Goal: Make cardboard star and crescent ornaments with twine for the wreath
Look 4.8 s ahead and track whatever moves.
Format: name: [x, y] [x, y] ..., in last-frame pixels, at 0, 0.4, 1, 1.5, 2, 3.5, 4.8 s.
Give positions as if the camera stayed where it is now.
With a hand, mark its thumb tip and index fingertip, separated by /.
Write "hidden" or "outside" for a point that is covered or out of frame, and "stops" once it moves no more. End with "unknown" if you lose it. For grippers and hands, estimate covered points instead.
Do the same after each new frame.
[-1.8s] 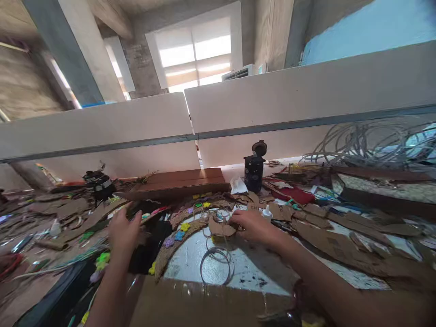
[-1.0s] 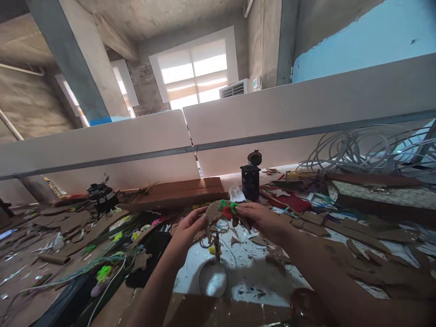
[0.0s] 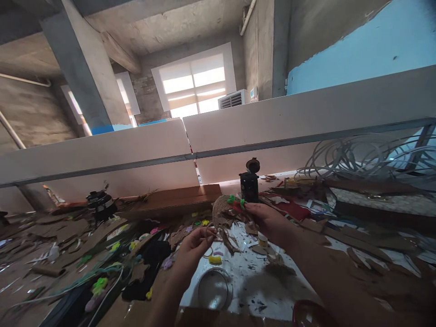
twine crescent with green and red flowers: [224, 203] [235, 195] [232, 196] [232, 195] [233, 194] [227, 195] [230, 222]
twine crescent with yellow, blue and purple flowers: [176, 252] [176, 252] [176, 252] [185, 253] [169, 234] [151, 242] [186, 259]
left hand: [214, 235]/[212, 239] [202, 231]/[199, 239] [169, 220]/[177, 220] [177, 271]/[176, 260] [169, 245]/[167, 239] [141, 264]/[139, 245] [183, 277]/[180, 268]
right hand: [241, 204]/[234, 208] [252, 198]/[246, 198] [250, 199]/[244, 200] [251, 199]/[245, 198] [249, 199]/[244, 201] [242, 204]/[236, 205] [217, 236]/[219, 247]

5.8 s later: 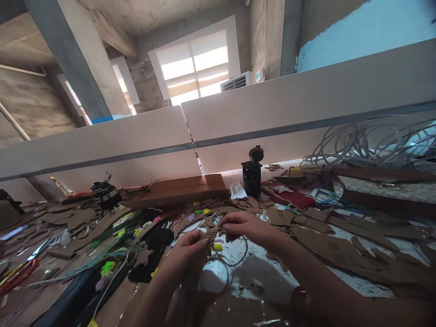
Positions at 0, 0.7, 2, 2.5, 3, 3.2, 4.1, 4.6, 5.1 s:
twine crescent with yellow, blue and purple flowers: [203, 243] hidden hidden [211, 272] stops
cardboard star: [278, 255] [278, 255] [287, 253] [289, 260] [287, 256] [285, 256] [254, 255] [253, 257] [250, 252]
scissors with red and yellow handles: [298, 320] [298, 320] [298, 320] [298, 320] [298, 320] [298, 320] [298, 317] [312, 260] [325, 253]
right hand: [220, 229]/[220, 231] [246, 208]/[240, 205] [289, 241]/[286, 248] [288, 246]/[287, 249] [286, 241]/[283, 250] [287, 242]/[283, 251] [324, 315]/[308, 310] [347, 272]/[328, 260] [346, 250]/[328, 244]

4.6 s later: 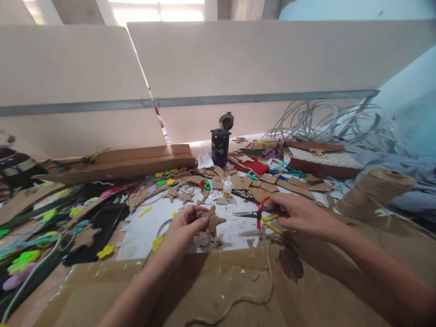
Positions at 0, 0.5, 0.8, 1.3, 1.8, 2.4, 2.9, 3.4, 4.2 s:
twine crescent with yellow, blue and purple flowers: [159, 245] [159, 245] [159, 245] [159, 245] [159, 245] [167, 238] [141, 228] stops
cardboard star: [213, 221] [210, 217] [222, 250] hidden hidden hidden hidden hidden hidden
scissors with red and yellow handles: [261, 215] [270, 209] [269, 208] [269, 208] [269, 208] [269, 210] [284, 192] [285, 195] [279, 200]
left hand: [212, 216]/[208, 212] [207, 221]/[208, 209] [217, 252]/[222, 232] [208, 276]/[228, 266] [209, 249]/[213, 241] [167, 245]/[178, 222] [139, 236]/[148, 218] unknown
right hand: [284, 220]/[272, 213] [284, 204]/[273, 202] [246, 211]/[239, 212] [255, 188]/[251, 190] [273, 182]/[267, 183] [283, 212]/[262, 202] [294, 198]/[283, 189] [295, 199]/[284, 190] [288, 202]/[279, 197]

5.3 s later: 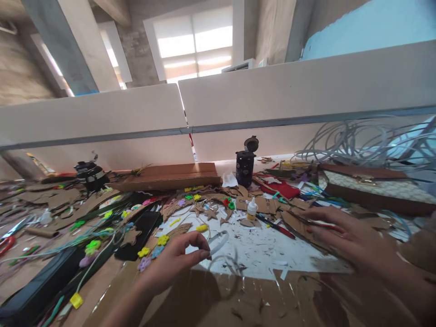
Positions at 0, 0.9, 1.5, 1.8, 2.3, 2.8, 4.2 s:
cardboard star: hidden hidden hidden hidden [250, 309] [247, 256] [247, 259]
scissors with red and yellow handles: [310, 224] [322, 231] stops
thin roll of tape: [217, 247] [255, 266] [261, 278] [293, 260] [285, 255] [259, 268] [255, 272]
left hand: [209, 252]/[207, 255] [247, 260]/[240, 261] [251, 262]/[247, 264] [242, 301]/[245, 291] [247, 300]/[239, 283] [247, 255]/[239, 251] [249, 261]/[239, 260]
right hand: [305, 231]/[295, 221] [259, 261]/[259, 259] [262, 257]/[263, 260] [281, 240]/[282, 241] [278, 238]/[278, 238] [266, 254]/[258, 254] [263, 274]/[251, 255]

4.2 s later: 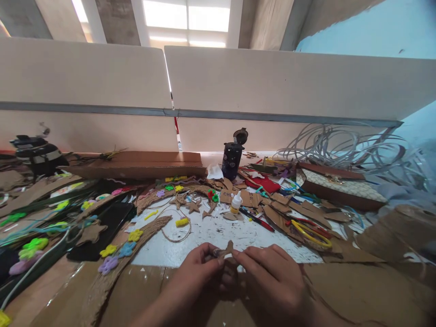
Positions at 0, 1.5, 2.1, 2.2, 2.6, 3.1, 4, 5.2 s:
cardboard star: [230, 258] [227, 255] [227, 255] [227, 255] [225, 253] [222, 249] [227, 245] [223, 252]
thin roll of tape: [238, 273] [235, 272] [234, 271] [234, 272] [234, 271] [238, 270] [236, 264] [240, 277]
left hand: [232, 260]/[221, 259] [228, 261]/[220, 258] [226, 262]/[218, 259] [226, 260]/[219, 259] [228, 256]/[218, 256] [222, 250]/[213, 252] [227, 244]/[218, 249] [227, 251]/[219, 260]
right hand: [246, 274]/[235, 254] [241, 274]/[230, 261] [240, 273]/[230, 261] [241, 273]/[230, 261] [238, 274]/[228, 259] [240, 275]/[234, 257] [229, 259]/[228, 260] [228, 262]/[231, 262]

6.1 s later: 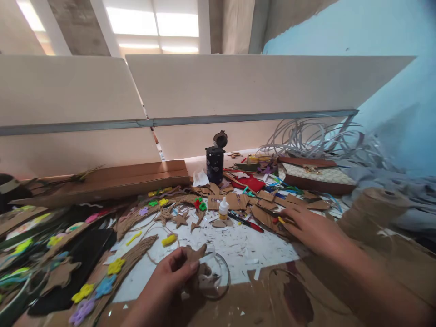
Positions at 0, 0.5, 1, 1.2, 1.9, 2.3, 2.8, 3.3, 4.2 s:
scissors with red and yellow handles: [279, 219] [281, 221] [258, 249] [240, 271] [239, 266] [237, 267] [236, 269] [236, 269] [280, 215]
thin roll of tape: [212, 276] [209, 278] [209, 281] [211, 281] [211, 282] [212, 283] [212, 285] [211, 286] [218, 279]
left hand: [201, 261]/[197, 259] [202, 265]/[192, 263] [199, 259]/[193, 258] [202, 262]/[195, 262] [206, 263]/[197, 265] [207, 265]/[199, 266] [210, 267]/[202, 268] [211, 267]/[201, 270] [202, 258]/[194, 252]

